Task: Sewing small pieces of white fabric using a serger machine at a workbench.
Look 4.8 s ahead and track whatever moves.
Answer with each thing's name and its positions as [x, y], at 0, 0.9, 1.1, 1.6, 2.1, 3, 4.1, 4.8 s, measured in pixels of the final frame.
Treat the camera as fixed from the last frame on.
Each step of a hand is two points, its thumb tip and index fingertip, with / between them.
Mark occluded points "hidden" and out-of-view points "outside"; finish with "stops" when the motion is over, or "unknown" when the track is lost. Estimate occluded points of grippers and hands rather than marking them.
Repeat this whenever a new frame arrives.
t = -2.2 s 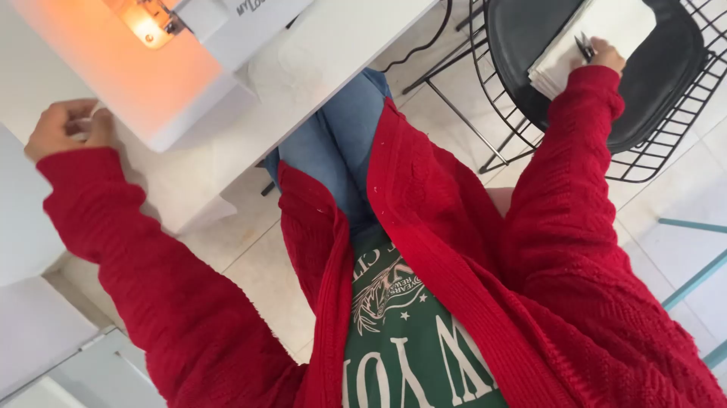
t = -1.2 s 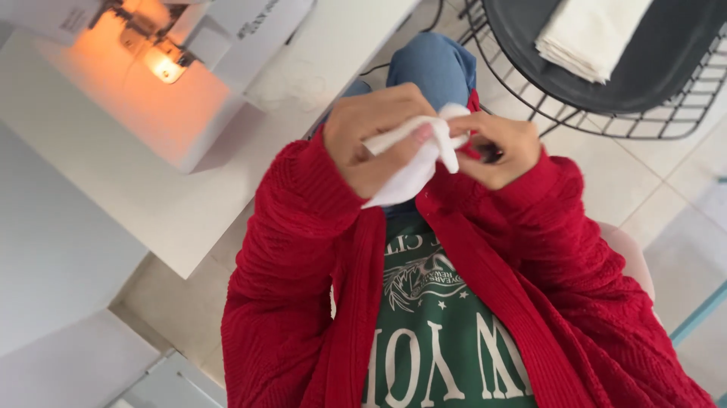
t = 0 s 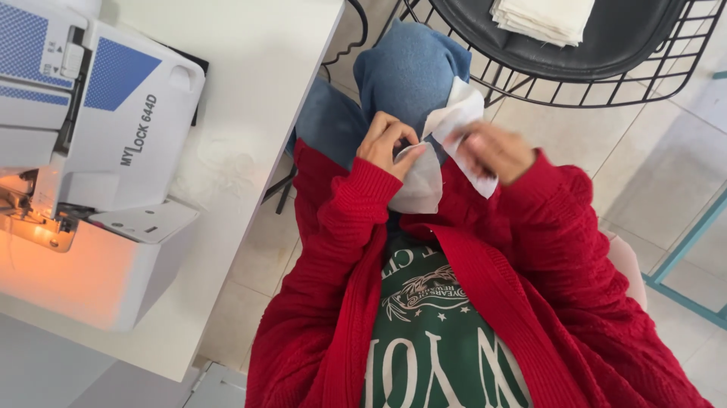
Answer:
black thread snips: [468, 141] [423, 154] [421, 154] [475, 144] [485, 150] [601, 142] [467, 128] [445, 159]
small white fabric piece: [418, 181] [417, 191] [417, 191] [434, 206] [410, 211] [414, 106] stops
small white fabric piece: [463, 127] [467, 126] [467, 126] [487, 161] [475, 156] [543, 149] [451, 171] [450, 145]
left hand: [423, 147]/[413, 144] [409, 155]/[415, 157] [410, 156]/[417, 158] [444, 192]/[450, 197] [428, 192]/[436, 197] [543, 150]/[532, 139] [432, 158]/[432, 163] [421, 162]/[432, 141]
right hand: [476, 134]/[455, 135] [426, 159]/[426, 175] [425, 157]/[426, 175] [460, 154]/[450, 137] [473, 145]/[462, 141] [585, 156]/[559, 132] [447, 143]/[440, 123] [436, 167]/[445, 171]

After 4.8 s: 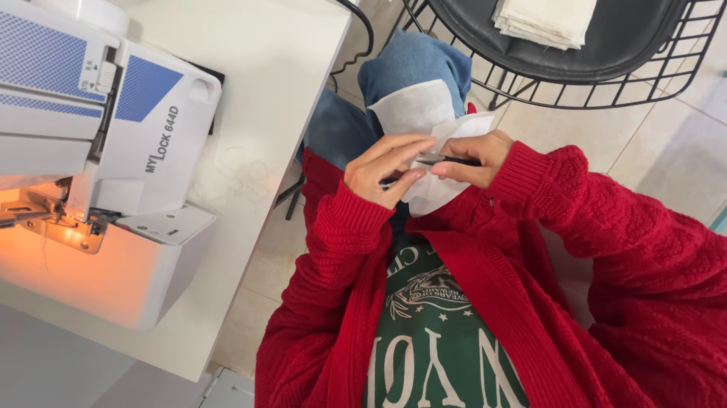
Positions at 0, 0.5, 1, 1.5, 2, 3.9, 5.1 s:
black thread snips: [448, 161] [494, 147] [349, 82] outside outside outside outside
small white fabric piece: [416, 118] [416, 118] [416, 118] [416, 118] [416, 118] outside [97, 44]
small white fabric piece: [452, 147] [448, 163] [434, 158] [442, 145] [434, 144] [283, 341] [58, 250]
left hand: [424, 164]/[434, 143] [426, 165]/[435, 141] [410, 173]/[404, 131] [411, 168]/[411, 163] [388, 146]/[392, 140] [260, 355]/[265, 346] [94, 265]/[48, 248]
right hand: [440, 170]/[449, 173] [476, 171]/[477, 152] [337, 71]/[323, 70] [365, 32]/[348, 29] [662, 5]/outside outside [42, 210]/outside

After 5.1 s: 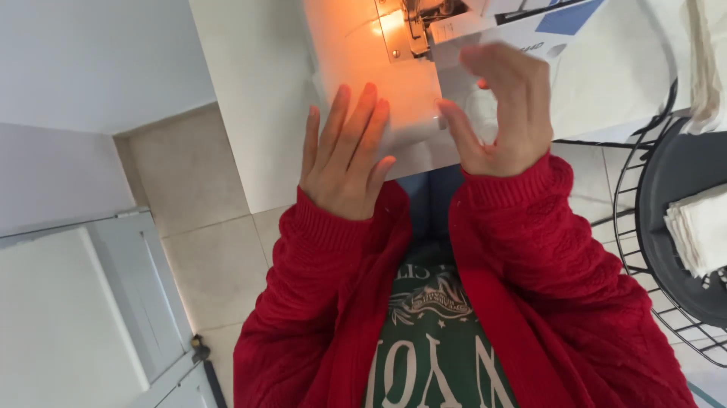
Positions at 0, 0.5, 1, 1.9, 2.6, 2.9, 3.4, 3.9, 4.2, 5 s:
small white fabric piece: [369, 108] [358, 108] [366, 102] [386, 123] [384, 116] [371, 124] [370, 127] [387, 119] [384, 114] [387, 109]
left hand: [394, 150]/[381, 106] [370, 119]/[367, 73] outside [372, 134]/[376, 93] [378, 135]/[382, 76] outside outside [401, 138]/[399, 89] [405, 138]/[407, 90] [410, 140]/[410, 83]
right hand: [439, 96]/[468, 56] [410, 121]/[396, 99] [409, 136]/[392, 103] [412, 147]/[406, 95] [413, 140]/[399, 99] [405, 139]/[403, 102] [407, 143]/[404, 104] [419, 151]/[413, 126] [420, 160]/[412, 142] [419, 157]/[410, 133]

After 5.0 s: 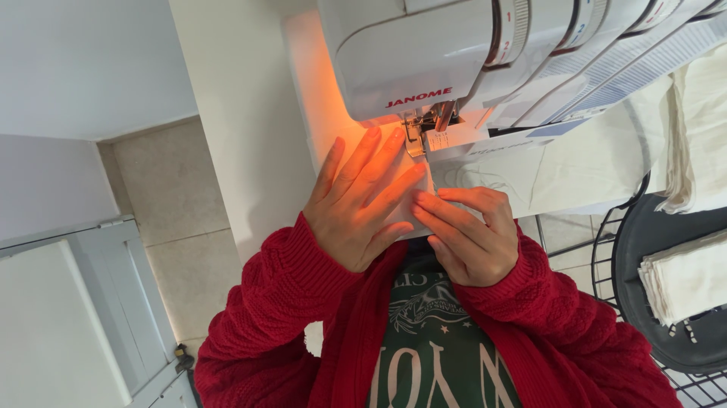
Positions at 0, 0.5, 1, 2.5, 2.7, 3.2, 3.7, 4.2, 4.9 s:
small white fabric piece: [395, 188] [396, 183] [395, 178] [392, 171] [391, 168] [392, 163] [364, 135] [356, 128] hidden
left hand: [417, 224]/[419, 167] [419, 219]/[417, 161] [418, 224]/[412, 168] [390, 184]/[397, 138] [408, 208]/[408, 167] [405, 201]/[410, 162] [398, 185]/[404, 139] [382, 173]/[388, 131] [358, 181]/[359, 152]
right hand: [424, 233]/[416, 211] [425, 228]/[419, 205] [423, 220]/[422, 193] [421, 205]/[422, 180] [423, 203]/[424, 175] [424, 209]/[432, 169] [561, 191]/[563, 172] [635, 180]/[635, 171] [682, 172]/[706, 156]

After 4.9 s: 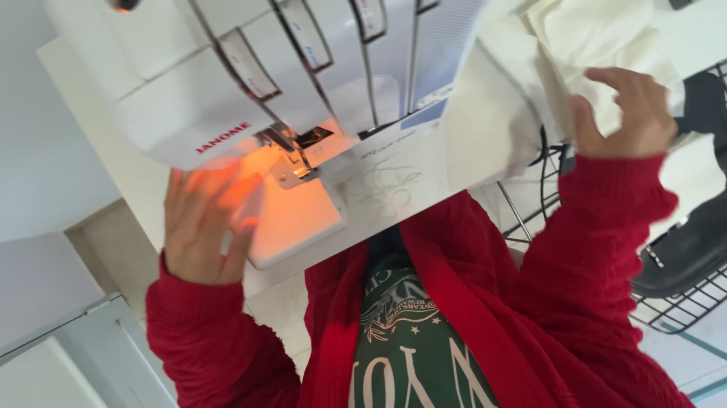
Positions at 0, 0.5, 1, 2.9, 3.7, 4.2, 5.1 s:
small white fabric piece: [494, 125] [489, 107] [624, 189] [268, 235] [275, 221] stops
left hand: [259, 213]/[252, 186] [221, 217]/[230, 197] [461, 323]/[422, 221] [324, 257]/[306, 217] [317, 247]/[297, 203] [316, 243]/[295, 194] [318, 240]/[294, 194]
right hand: [580, 99]/[592, 78] [489, 42]/[502, 10] [628, 152]/[652, 134] [322, 221]/[310, 190] [313, 166]/[321, 159] [311, 167]/[325, 161] [325, 221]/[319, 216]

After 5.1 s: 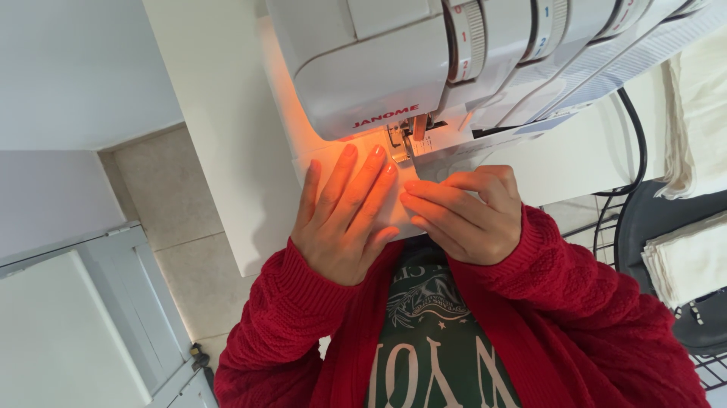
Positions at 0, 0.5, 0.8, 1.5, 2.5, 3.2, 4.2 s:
small white fabric piece: [375, 195] [379, 192] [381, 192] [375, 187] [375, 178] [367, 168] [339, 139]
left hand: [400, 223]/[388, 170] [399, 219]/[386, 162] [389, 214]/[385, 159] [375, 210]/[387, 173] [388, 206]/[389, 176] [386, 193]/[388, 162] [380, 184]/[384, 149]
right hand: [413, 206]/[411, 199] [411, 203]/[411, 190] [410, 202]/[409, 189] [411, 220]/[411, 205] [403, 212]/[408, 185] [404, 201]/[411, 170] [516, 194]/[511, 167]

